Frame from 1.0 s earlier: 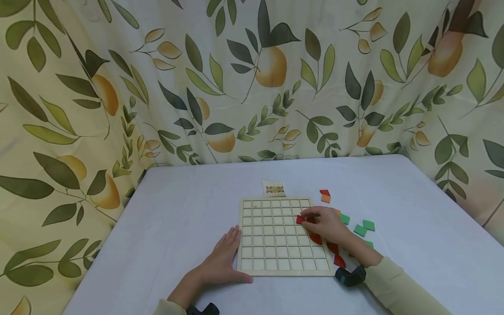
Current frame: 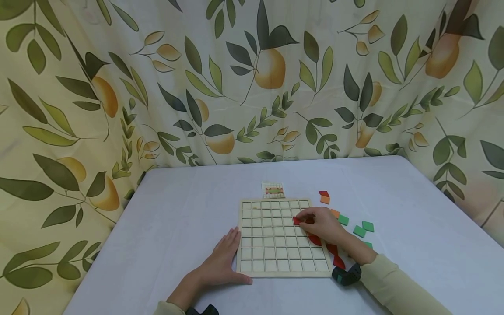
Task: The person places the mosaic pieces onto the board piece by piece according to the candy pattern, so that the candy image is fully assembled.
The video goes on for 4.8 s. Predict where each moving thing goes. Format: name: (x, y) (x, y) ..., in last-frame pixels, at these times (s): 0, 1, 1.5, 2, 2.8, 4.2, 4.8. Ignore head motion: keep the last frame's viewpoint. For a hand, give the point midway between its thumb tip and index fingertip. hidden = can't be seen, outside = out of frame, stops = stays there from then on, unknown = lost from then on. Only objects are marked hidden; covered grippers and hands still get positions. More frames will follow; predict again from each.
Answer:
green square tile: (343, 220) (343, 220) (343, 220) (343, 220) (344, 219) (320, 223) (309, 225)
right hand: (305, 221) (329, 218) (339, 218) (347, 218) (351, 220) (329, 223) (317, 225)

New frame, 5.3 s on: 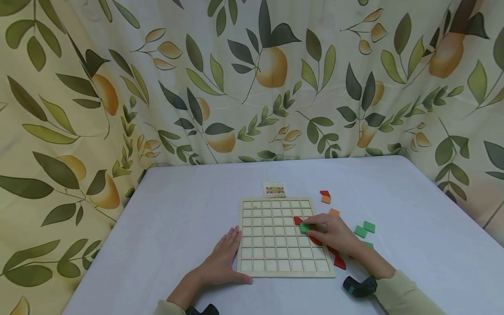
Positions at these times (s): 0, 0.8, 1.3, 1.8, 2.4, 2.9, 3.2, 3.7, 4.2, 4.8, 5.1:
right hand: (313, 228) (310, 229) (310, 229) (310, 229) (328, 230) (338, 226) stops

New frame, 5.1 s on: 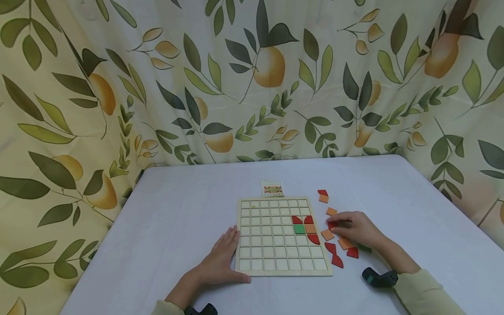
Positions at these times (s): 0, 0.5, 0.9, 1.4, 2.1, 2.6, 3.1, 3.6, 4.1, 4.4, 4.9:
red quarter-circle tile: (332, 225) (332, 225) (331, 224) (324, 227) (310, 233) (303, 237) stops
right hand: (337, 225) (336, 224) (336, 224) (329, 226) (314, 234) (308, 238) (306, 239) (307, 238) (307, 239) (307, 238) (312, 234)

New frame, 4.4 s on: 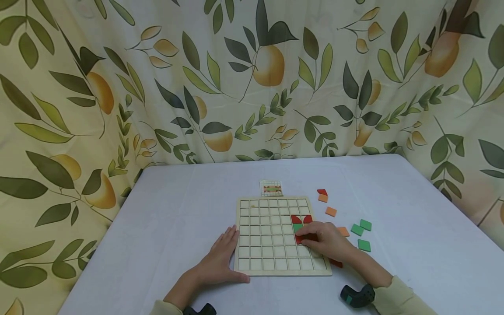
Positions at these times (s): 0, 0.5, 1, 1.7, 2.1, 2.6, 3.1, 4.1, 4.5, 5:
orange square tile: (331, 211) (331, 211) (331, 211) (331, 211) (331, 212) (330, 212) (326, 212) (296, 214) (291, 213) (289, 216)
right hand: (306, 238) (312, 233) (322, 226) (330, 216) (338, 211) (338, 211) (333, 210) (303, 212) (298, 213) (294, 215)

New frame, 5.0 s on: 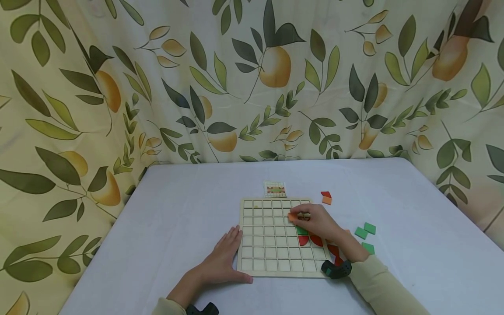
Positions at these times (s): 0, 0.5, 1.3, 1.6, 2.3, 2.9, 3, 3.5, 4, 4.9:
right hand: (298, 217) (296, 220) (295, 220) (297, 220) (316, 218) (335, 222) (338, 221) (355, 222) (369, 223) (376, 225)

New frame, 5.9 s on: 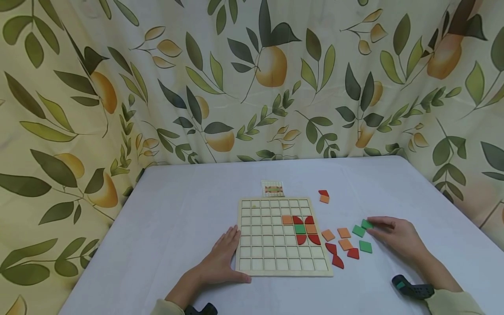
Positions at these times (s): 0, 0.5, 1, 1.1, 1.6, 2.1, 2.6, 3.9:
green square tile: (367, 224) (351, 221) (335, 224) (333, 224) (316, 226) (301, 226) (292, 225) (289, 228)
right hand: (374, 224) (359, 220) (343, 223) (340, 223) (324, 225) (309, 224) (299, 225) (297, 228)

